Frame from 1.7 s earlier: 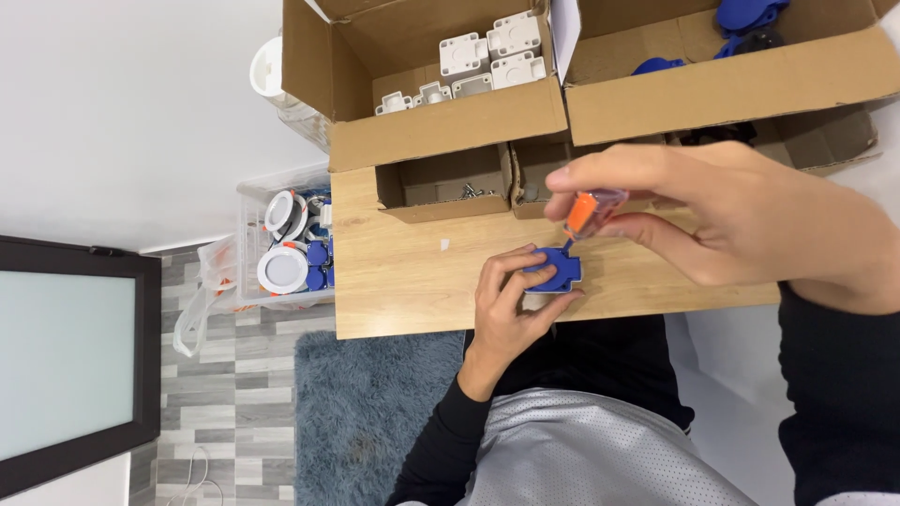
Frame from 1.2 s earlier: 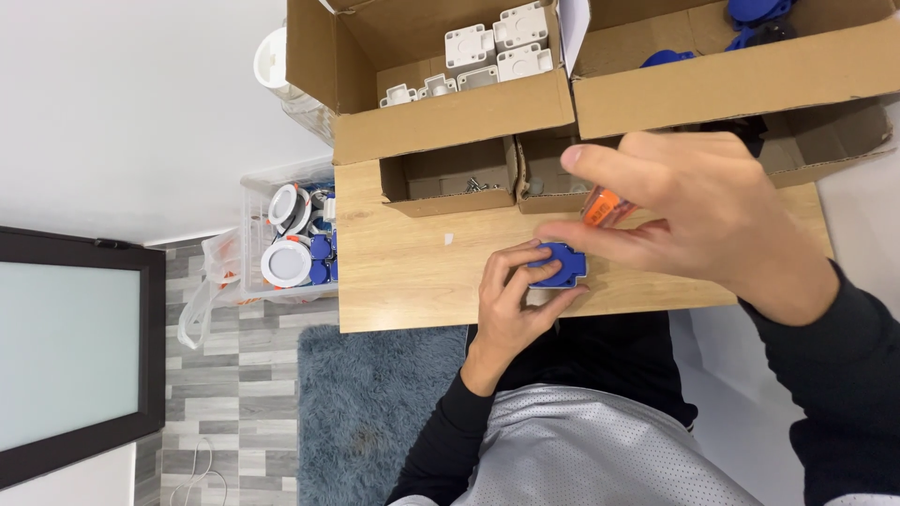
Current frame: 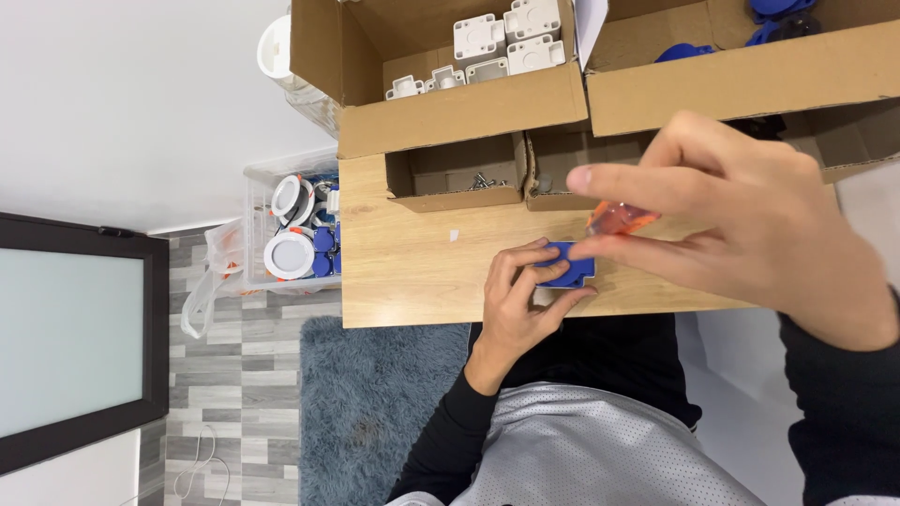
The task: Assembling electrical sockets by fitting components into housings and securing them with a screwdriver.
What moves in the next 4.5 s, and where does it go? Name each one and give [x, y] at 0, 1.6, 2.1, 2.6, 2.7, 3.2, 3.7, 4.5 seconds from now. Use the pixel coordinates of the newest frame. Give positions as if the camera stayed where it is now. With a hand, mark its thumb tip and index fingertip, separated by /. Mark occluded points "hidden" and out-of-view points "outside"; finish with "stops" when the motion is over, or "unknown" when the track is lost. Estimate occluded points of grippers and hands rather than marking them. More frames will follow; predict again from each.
orange-handled screwdriver: [615, 219] [627, 226] [635, 237] [679, 331] [690, 352] [777, 322] [656, 195] [700, 178]
left hand: [591, 290]/[562, 267] [595, 293]/[562, 268] [595, 294]/[564, 266] [598, 292]/[564, 264] [599, 292]/[566, 265] [602, 294]/[576, 267] [586, 282]/[579, 268] [585, 277]/[573, 249]
right hand: [583, 233]/[583, 179] [596, 253]/[604, 192] [606, 284]/[620, 202] [797, 300]/[789, 273] [736, 317]/[727, 302] [611, 287]/[605, 290] [644, 219]/[653, 191] [742, 176]/[712, 179]

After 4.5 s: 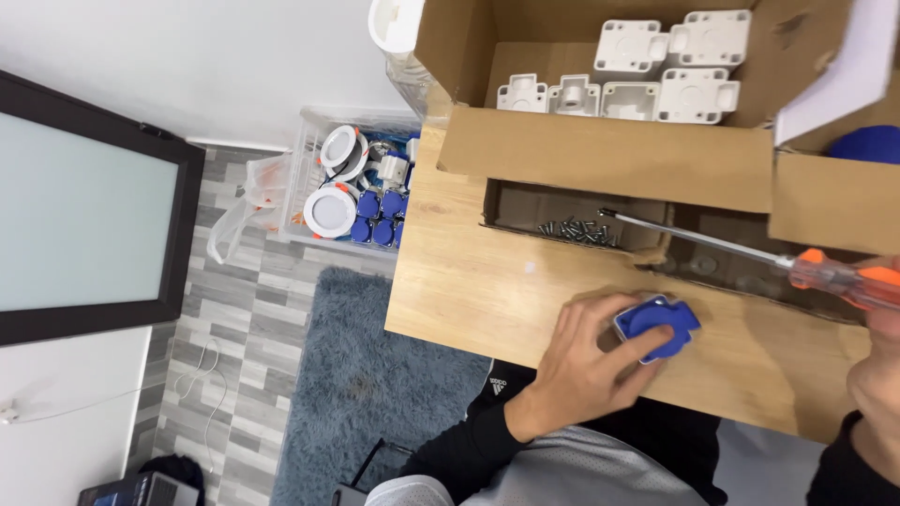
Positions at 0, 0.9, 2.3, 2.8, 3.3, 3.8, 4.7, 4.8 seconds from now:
orange-handled screwdriver: [823, 273] [892, 383] outside outside outside [895, 359] [881, 329] [894, 359]
blue-lidded socket with white housing: [657, 329] [656, 363] [656, 363] [664, 350] stops
small metal screw: [606, 212] [616, 321] [681, 412] [716, 397] [719, 400] [716, 402] [707, 371] [720, 400]
left hand: [666, 357]/[667, 331] [621, 372]/[622, 340] [693, 462]/[679, 413] [690, 384]/[674, 313] [670, 371]/[671, 308] stops
right hand: [884, 293]/[835, 275] outside outside outside [834, 343]/outside [782, 339]/outside [750, 303]/outside [742, 345]/outside

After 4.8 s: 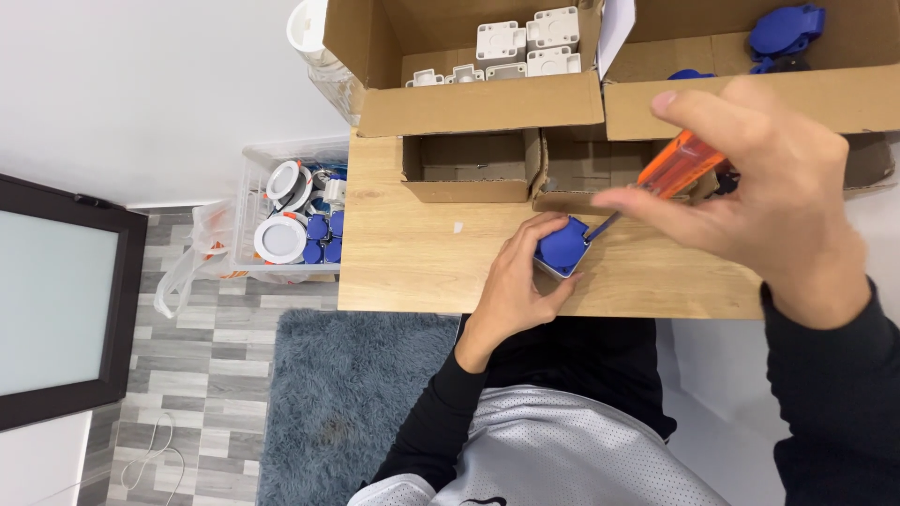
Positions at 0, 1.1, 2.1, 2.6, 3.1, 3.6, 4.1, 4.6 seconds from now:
orange-handled screwdriver: [672, 169] [668, 169] [654, 172] [662, 179] [663, 177] [665, 170] [664, 189] [646, 181]
right hand: [591, 198]/[666, 107] [612, 190]/[650, 112] [627, 196]/[644, 116] [616, 205]/[644, 129] [674, 203]/[646, 118] [607, 197]/[662, 115] [678, 211]/[646, 127] [617, 213]/[637, 139]

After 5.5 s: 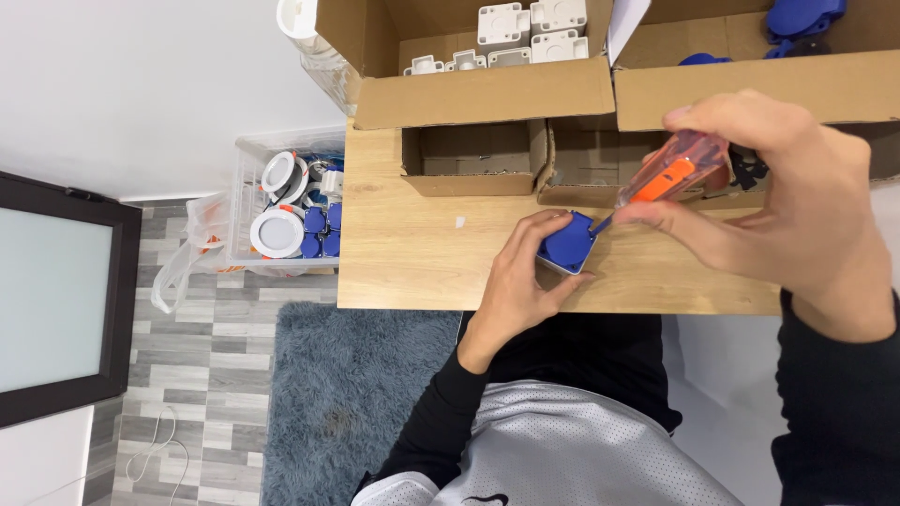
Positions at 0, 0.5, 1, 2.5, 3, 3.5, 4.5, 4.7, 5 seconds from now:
orange-handled screwdriver: [664, 177] [652, 165] [644, 158] [729, 253] [728, 275] [725, 308] [780, 306] [852, 250] [824, 182]
small metal screw: hidden hidden hidden [547, 259] [530, 305] [543, 315] [617, 331] [617, 276] [615, 235]
left hand: [592, 277]/[569, 217] [585, 267]/[560, 213] [579, 271]/[551, 219] [528, 283]/[526, 251] [531, 311]/[532, 298] [534, 332]/[537, 326] [601, 326]/[595, 306] [602, 274]/[586, 228] [608, 264]/[591, 209]

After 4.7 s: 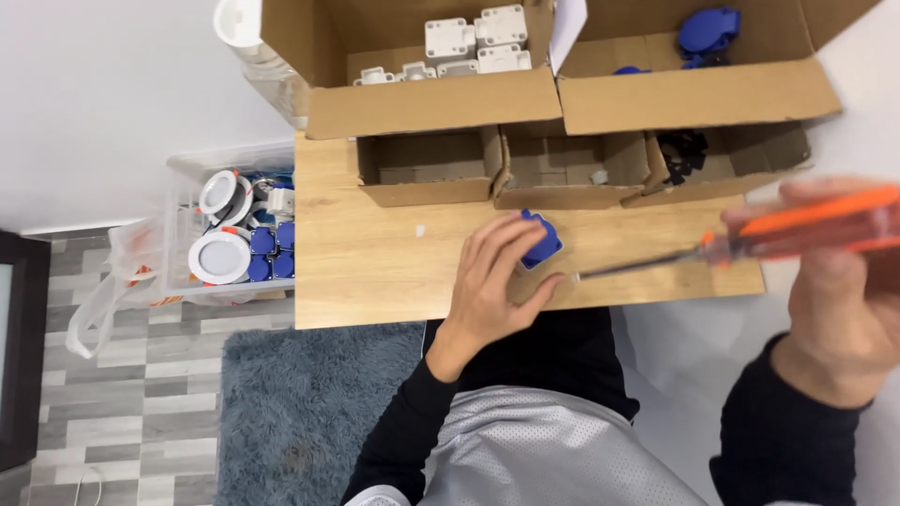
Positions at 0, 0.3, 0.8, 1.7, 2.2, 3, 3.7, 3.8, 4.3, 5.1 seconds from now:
orange-handled screwdriver: [773, 238] [748, 179] [694, 163] [666, 156] [668, 157] [677, 167] [657, 169] [662, 174] [664, 169] [662, 163]
small metal screw: [577, 277] [574, 237] [600, 232] [606, 241] [626, 242] [634, 243] [620, 243] [621, 246] [626, 244] [634, 244]
left hand: [561, 276]/[544, 233] [565, 266]/[546, 215] [551, 258]/[550, 217] [560, 259]/[550, 217] stops
right hand: [826, 243]/[794, 194] [771, 181]/[876, 105] [684, 175]/[759, 112] [581, 171]/[660, 81] [654, 187]/[650, 96] [663, 186]/[655, 102] [577, 189]/[640, 119] [570, 195]/[642, 124] [664, 192]/[635, 108] [650, 189]/[634, 98]

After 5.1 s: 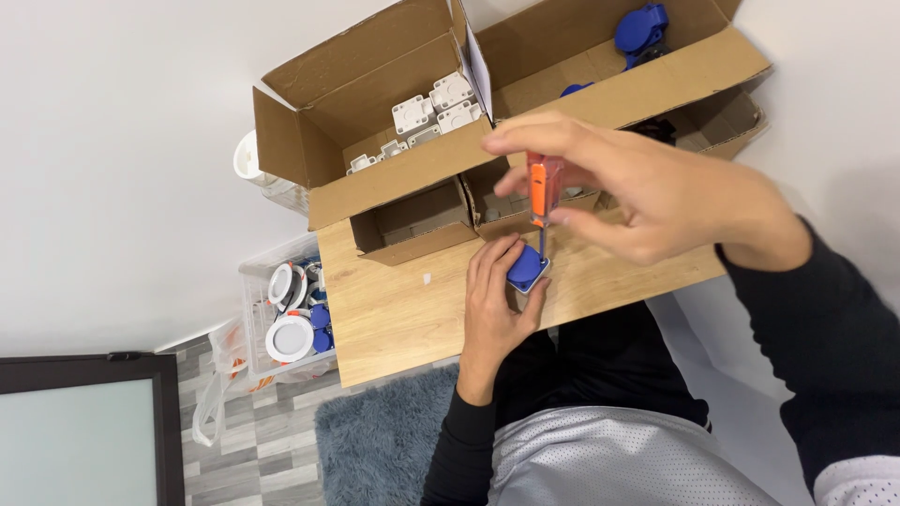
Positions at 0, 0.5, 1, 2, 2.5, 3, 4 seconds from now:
orange-handled screwdriver: [543, 191] [545, 192] [546, 189] [552, 198] [557, 215] [553, 220] [615, 174]
right hand: [550, 212]/[493, 153] [511, 224]/[498, 166] [520, 215]/[502, 158] [555, 217]/[506, 159] [514, 238]/[511, 177] [565, 231]/[517, 201] [600, 170]/[626, 94]

